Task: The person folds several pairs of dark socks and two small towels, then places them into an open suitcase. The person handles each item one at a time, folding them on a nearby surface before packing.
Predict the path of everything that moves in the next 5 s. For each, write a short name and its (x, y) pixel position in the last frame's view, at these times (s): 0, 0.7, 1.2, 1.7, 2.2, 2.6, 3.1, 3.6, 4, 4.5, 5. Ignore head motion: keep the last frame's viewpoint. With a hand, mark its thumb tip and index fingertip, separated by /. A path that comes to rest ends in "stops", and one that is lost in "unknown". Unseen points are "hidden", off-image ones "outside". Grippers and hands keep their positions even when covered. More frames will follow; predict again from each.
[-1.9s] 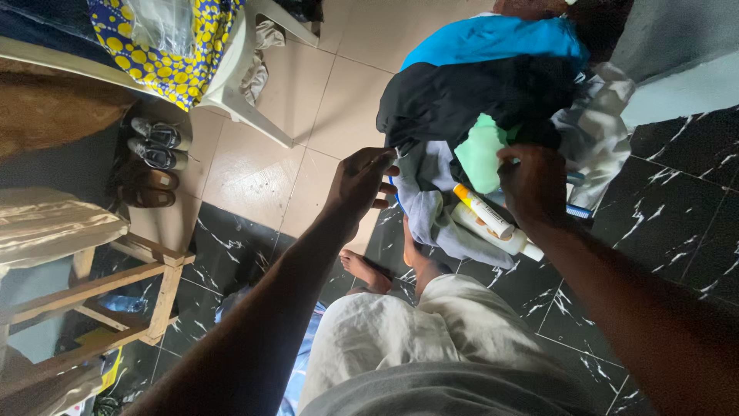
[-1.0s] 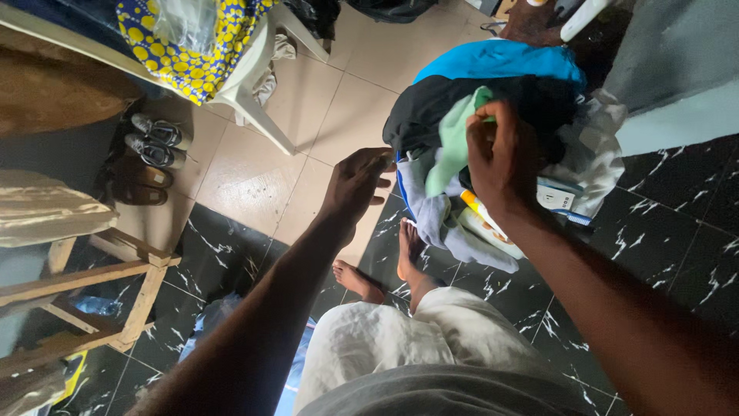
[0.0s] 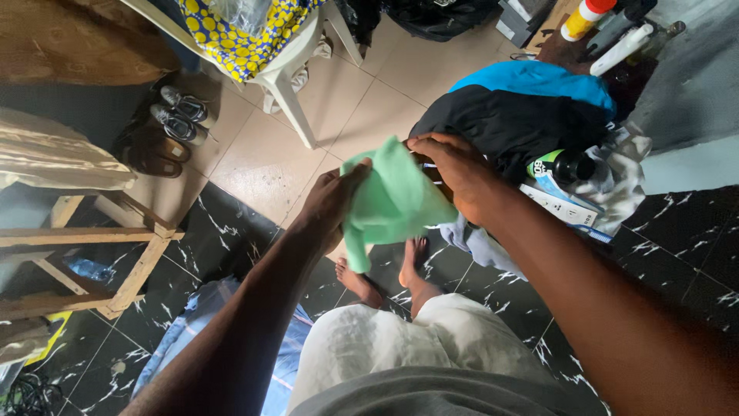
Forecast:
mint green small towel: (390, 196) (361, 183) (376, 192) (378, 188) (391, 187) (398, 185) (383, 183) (345, 199) (302, 233) (249, 247) (186, 270)
dark grey socks: hidden hidden (492, 188) (488, 195) (491, 197) (493, 191) (487, 180) (421, 175) (377, 166) (328, 166) (173, 184)
left hand: (368, 161)/(380, 175) (338, 162)/(350, 166) (352, 165)/(364, 171) (357, 161)/(370, 167) (372, 163)/(381, 170) (378, 157)/(388, 164) (355, 159)/(368, 165) (307, 186)/(326, 189) (255, 228)/(275, 220) (199, 252)/(220, 239) (132, 286)/(153, 265)
right hand: (417, 143)/(408, 151) (477, 166)/(470, 163) (488, 192)/(501, 181) (488, 197)/(490, 185) (497, 193)/(500, 193) (501, 191)/(497, 181) (505, 143)/(502, 154) (421, 141)/(421, 156) (355, 145)/(370, 149) (297, 138)/(315, 152) (146, 156)/(164, 163)

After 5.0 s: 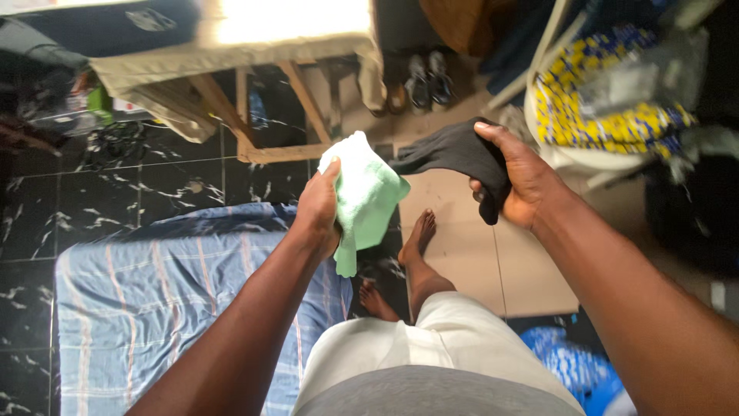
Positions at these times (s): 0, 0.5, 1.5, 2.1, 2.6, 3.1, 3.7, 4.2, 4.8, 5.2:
mint green small towel: (367, 192) (249, 116) (185, 25) (181, 13) (185, 10) (179, 1) outside outside outside outside
dark grey socks: (462, 156) (212, 1) outside outside outside outside stops
left hand: (334, 160)/(353, 159) (204, 90)/(232, 87) outside outside outside outside outside outside outside outside
right hand: (480, 126)/(473, 137) (327, 23)/(332, 49) outside/(228, 8) outside outside outside outside outside outside outside

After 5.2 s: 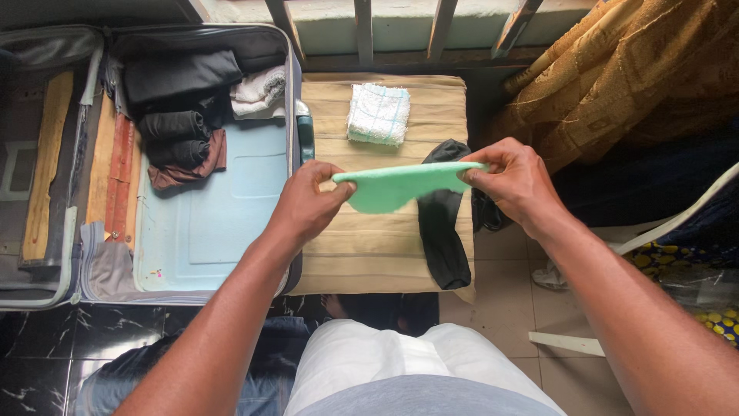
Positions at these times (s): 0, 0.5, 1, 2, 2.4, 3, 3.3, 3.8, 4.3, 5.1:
mint green small towel: (404, 184) (414, 186) (406, 192) (378, 183) (380, 190) (393, 184) (398, 178) (395, 190) (359, 151) (312, 72)
left hand: (353, 184)/(344, 181) (368, 168)/(372, 169) (374, 198)/(366, 188) (367, 165)/(385, 172) (368, 189)/(375, 184) (377, 181)/(384, 183) (377, 188)/(385, 172) (351, 175)/(364, 177) (346, 157)/(321, 136) (311, 80)/(321, 92)
right hand: (464, 177)/(462, 165) (481, 145)/(453, 157) (454, 180)/(450, 177) (391, 161)/(388, 176) (408, 160)/(386, 175) (404, 173)/(404, 189) (412, 186)/(407, 174) (416, 177)/(418, 181) (392, 124)/(380, 145) (339, 66)/(343, 75)

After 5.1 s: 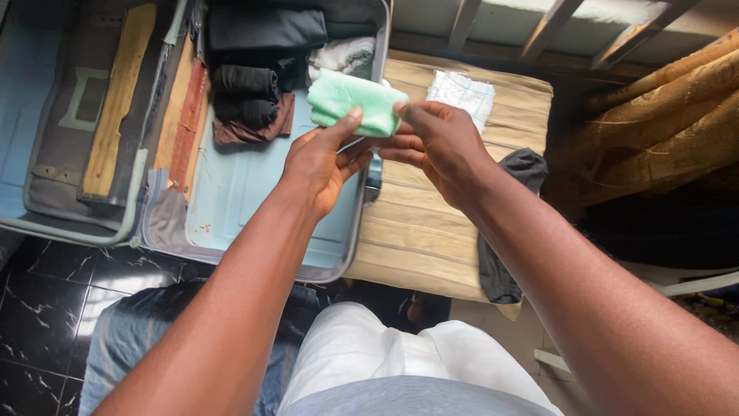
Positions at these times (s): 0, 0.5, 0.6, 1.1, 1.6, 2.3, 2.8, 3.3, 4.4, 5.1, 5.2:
mint green small towel: (356, 103) (324, 65) (323, 61) (307, 44) (310, 46) (353, 47) (368, 44) outside stops
white checked small towel: (463, 97) (463, 97) (463, 97) (463, 97) (463, 97) (463, 97) (463, 97) (463, 97) (463, 97) (321, 75) (325, 75)
left hand: (355, 113)/(357, 121) (337, 91)/(338, 96) (339, 90)/(343, 94) (347, 96)/(351, 103) (358, 96)/(361, 112) (351, 139)/(373, 89) (347, 134)/(376, 92) (359, 97)/(375, 70) (338, 127)/(329, 138) (307, 120)/(311, 129) (310, 120)/(312, 126)
right hand: (399, 106)/(395, 111) (390, 92)/(383, 92) (386, 92)/(378, 93) (375, 89)/(365, 87) (362, 96)/(360, 86) (384, 137)/(388, 91) (386, 131)/(398, 95) (409, 89)/(404, 68) (395, 135)/(386, 128) (387, 144)/(378, 143) (390, 144)/(380, 143)

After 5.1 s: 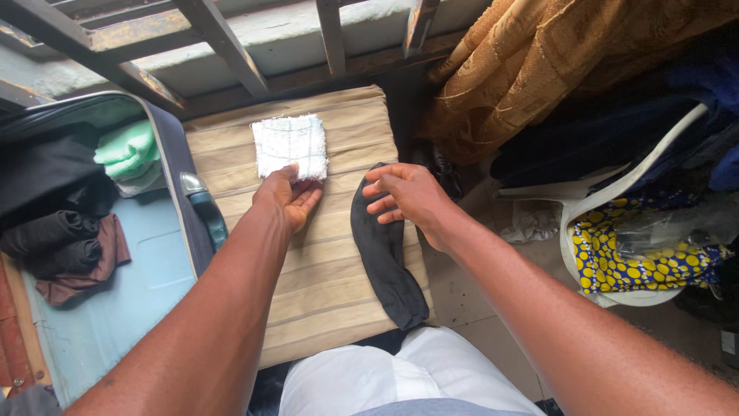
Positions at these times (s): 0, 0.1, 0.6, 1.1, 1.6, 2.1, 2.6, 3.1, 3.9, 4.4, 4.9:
white checked small towel: (290, 148) (293, 149) (380, 180) (389, 201) (380, 194) (356, 169) (305, 135) (287, 124) (292, 137) (295, 131) (307, 130)
left hand: (294, 165)/(301, 171) (297, 165)/(302, 168) (377, 191)/(377, 193) (366, 191)/(363, 188) (380, 192)/(372, 193) (377, 159)/(374, 190) (305, 116)/(325, 115) (308, 121)/(319, 125) (319, 140)/(329, 140) (308, 161)/(317, 125) (308, 175)/(311, 133)
right hand: (382, 182)/(372, 178) (385, 181)/(374, 178) (394, 175)/(388, 184) (409, 185)/(398, 188) (383, 187)/(406, 181) (374, 203)/(376, 179) (352, 113)/(357, 142) (342, 107)/(357, 114) (328, 165)/(323, 137) (340, 171)/(348, 129) (352, 172)/(349, 122)

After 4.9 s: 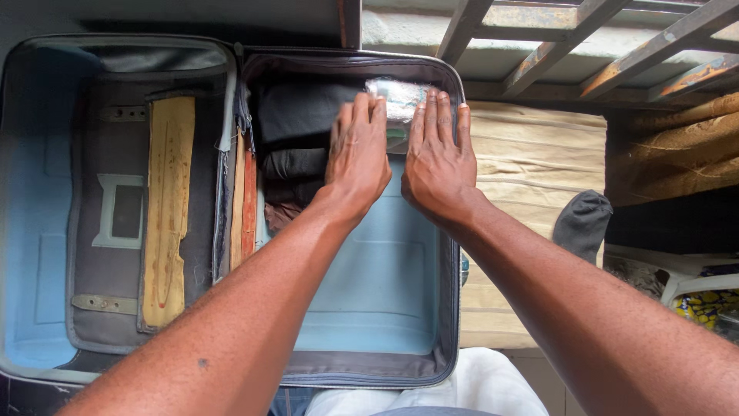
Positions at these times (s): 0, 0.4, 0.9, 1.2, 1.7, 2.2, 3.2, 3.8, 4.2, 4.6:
dark grey socks: (581, 225) (581, 225) (581, 225) (581, 225) (581, 225) (581, 225) (631, 383) (638, 375) (610, 348) (623, 365)
white checked small towel: (400, 99) (398, 101) (283, 99) stops
left hand: (369, 149)/(381, 104) (376, 163)/(389, 99) (386, 150)/(393, 92) (441, 133)/(462, 100) (466, 230)/(472, 200) (422, 320)/(410, 292) (470, 374)/(456, 351) (478, 376)/(475, 358) (474, 346)/(462, 334) (461, 364)/(471, 346)
right hand: (414, 154)/(423, 101) (412, 167)/(421, 103) (414, 161)/(433, 94) (433, 153)/(472, 98) (530, 221)/(518, 197) (503, 324)/(485, 323) (512, 385)/(514, 376) (518, 367)/(506, 362) (519, 345)/(519, 348) (507, 364)/(497, 352)

